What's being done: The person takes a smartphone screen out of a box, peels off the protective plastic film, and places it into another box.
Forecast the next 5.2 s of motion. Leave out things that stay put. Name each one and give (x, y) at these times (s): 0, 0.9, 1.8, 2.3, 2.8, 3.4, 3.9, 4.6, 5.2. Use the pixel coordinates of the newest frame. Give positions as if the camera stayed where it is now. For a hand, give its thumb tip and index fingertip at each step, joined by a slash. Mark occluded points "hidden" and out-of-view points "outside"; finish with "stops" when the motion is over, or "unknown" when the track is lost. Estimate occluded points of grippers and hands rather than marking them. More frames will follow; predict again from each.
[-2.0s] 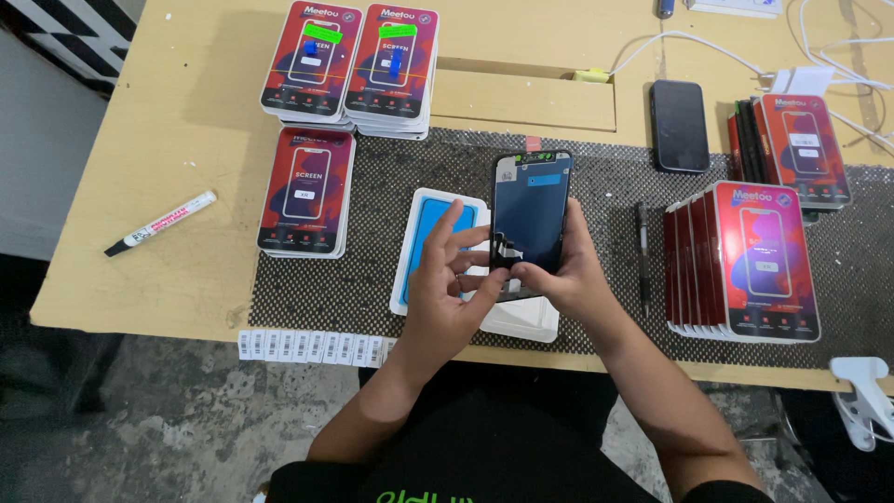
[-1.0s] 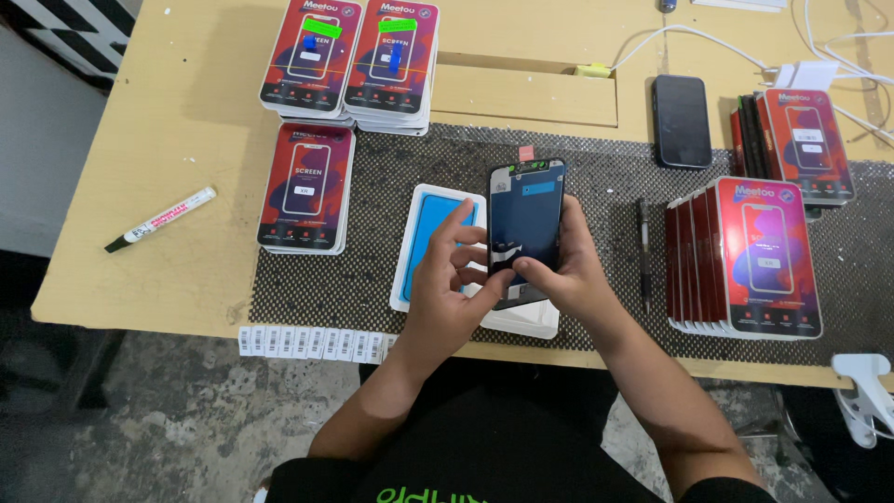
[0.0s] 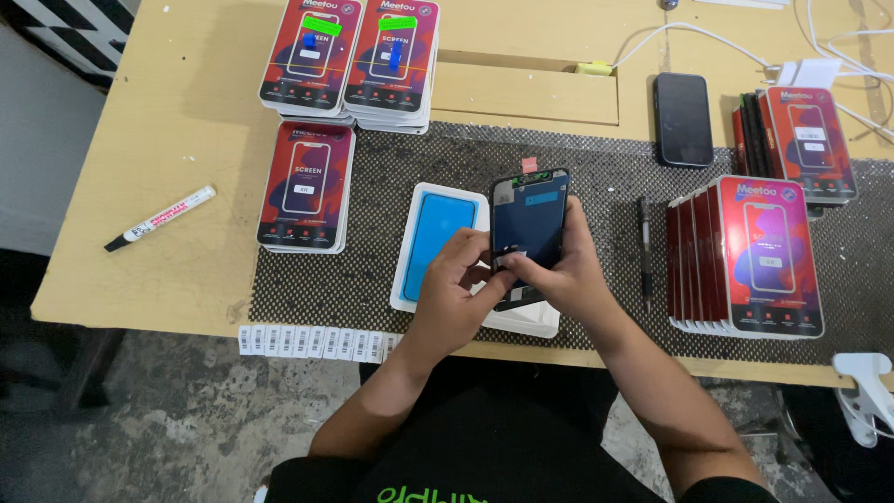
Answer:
black smartphone screen: (528, 235) (521, 240) (514, 187) (520, 189) (517, 193) (519, 199) (521, 198) (523, 198) (528, 193)
left hand: (513, 267)/(515, 243) (493, 258)/(506, 234) (494, 265)/(479, 211) (481, 263)/(479, 210) (472, 265)/(479, 216) (479, 279)/(487, 226) stops
right hand: (503, 261)/(534, 209) (519, 250)/(528, 213) (508, 266)/(515, 200) (522, 268)/(516, 214) (520, 271)/(507, 229) (545, 262)/(519, 224) (550, 262)/(522, 225) (549, 261)/(524, 231) (554, 262)/(528, 223)

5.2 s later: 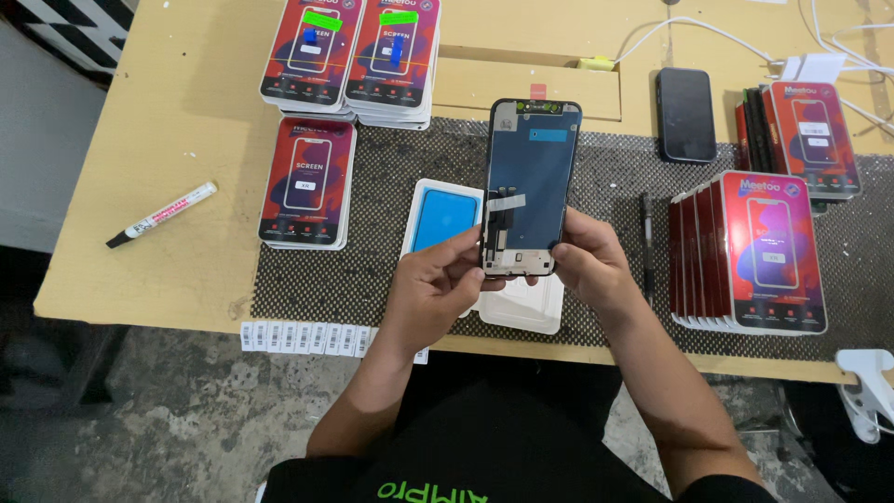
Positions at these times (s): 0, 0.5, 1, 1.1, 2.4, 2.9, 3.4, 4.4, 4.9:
black smartphone screen: (529, 189) (528, 188) (525, 188) (525, 190) (523, 191) (523, 191) (517, 201) (510, 242) (507, 265)
left hand: (481, 274)/(484, 224) (479, 269)/(489, 222) (481, 270)/(484, 222) (479, 263)/(487, 220) (480, 265)/(483, 227) (474, 260)/(487, 223) (473, 253)/(485, 219) (469, 259)/(483, 257) (467, 257)/(481, 279)
right hand: (555, 257)/(529, 219) (549, 252)/(523, 216) (547, 254)/(523, 221) (544, 252)/(521, 221) (539, 252)/(518, 221) (538, 254)/(517, 218) (542, 255)/(518, 223) (549, 255)/(523, 254) (550, 250)/(542, 278)

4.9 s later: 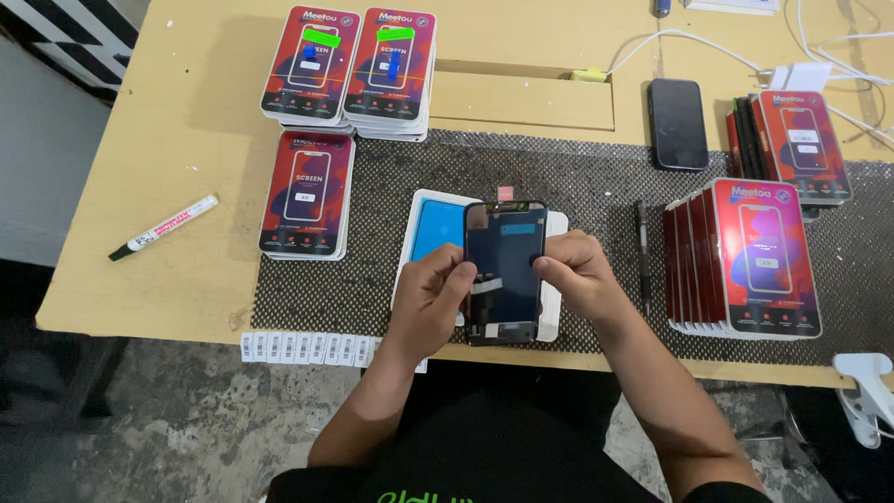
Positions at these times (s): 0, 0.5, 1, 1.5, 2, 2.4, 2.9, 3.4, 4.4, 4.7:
black smartphone screen: (503, 272) (508, 291) (509, 299) (513, 302) (521, 223) (531, 227) (500, 214) (518, 221) (517, 241) (512, 235)
clear printed protective film: hidden hidden hidden hidden hidden hidden (500, 214) (518, 221) (520, 245) (515, 250)
left hand: (463, 265)/(478, 287) (477, 256)/(471, 308) (474, 258)/(483, 226) (482, 265)/(502, 235) (445, 281)/(485, 265) (473, 263)/(487, 269) (441, 254)/(442, 241) (462, 266)/(455, 253) (442, 264)/(439, 244) (437, 264)/(433, 242)
right hand: (545, 258)/(538, 285) (542, 237)/(518, 240) (534, 242)/(510, 247) (534, 233)/(514, 246) (593, 200)/(571, 185) (602, 194)/(571, 155) (584, 202)/(580, 187) (608, 204)/(612, 196) (613, 264)/(608, 262) (605, 261)/(603, 262)

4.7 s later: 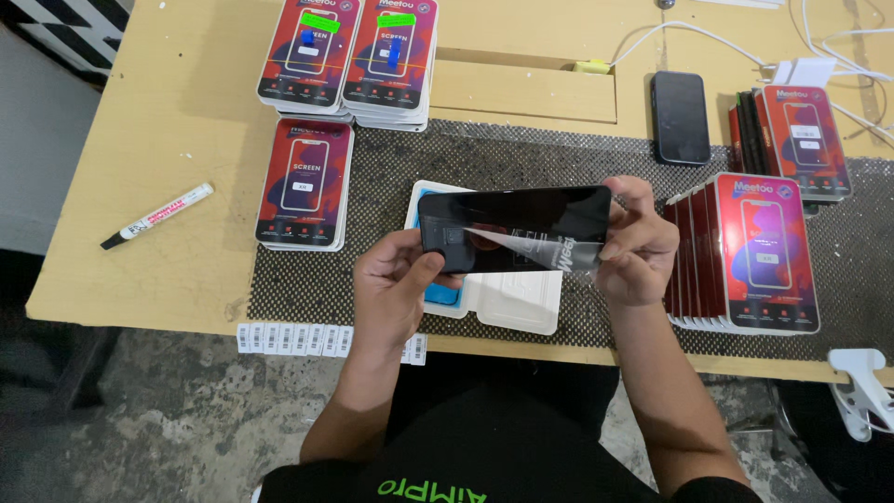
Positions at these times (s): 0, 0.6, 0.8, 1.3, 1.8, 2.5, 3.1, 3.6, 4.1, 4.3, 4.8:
black smartphone screen: (514, 229) (510, 221) (508, 220) (507, 221) (507, 221) (508, 225) (505, 225) (499, 245) (494, 248) stops
clear printed protective film: (517, 245) (513, 263) (511, 262) (508, 261) (507, 260) (507, 259) (507, 230) (500, 244) (494, 248) stops
left hand: (438, 258)/(434, 236) (436, 265)/(408, 220) (437, 265)/(409, 221) (431, 261)/(406, 219) (429, 256)/(406, 215) (429, 257)/(406, 218) (433, 260)/(408, 217) (438, 275)/(433, 201) (420, 260)/(432, 212) (417, 255)/(431, 215) (408, 246)/(422, 219)
right hand: (607, 258)/(605, 258) (613, 259)/(606, 261) (611, 257)/(604, 261) (611, 260)/(603, 263) (612, 262)/(603, 260) (612, 261)/(604, 260) (617, 224)/(610, 223) (597, 228)/(599, 230) (592, 233)/(596, 232) (592, 237)/(595, 237) (585, 238)/(587, 241)

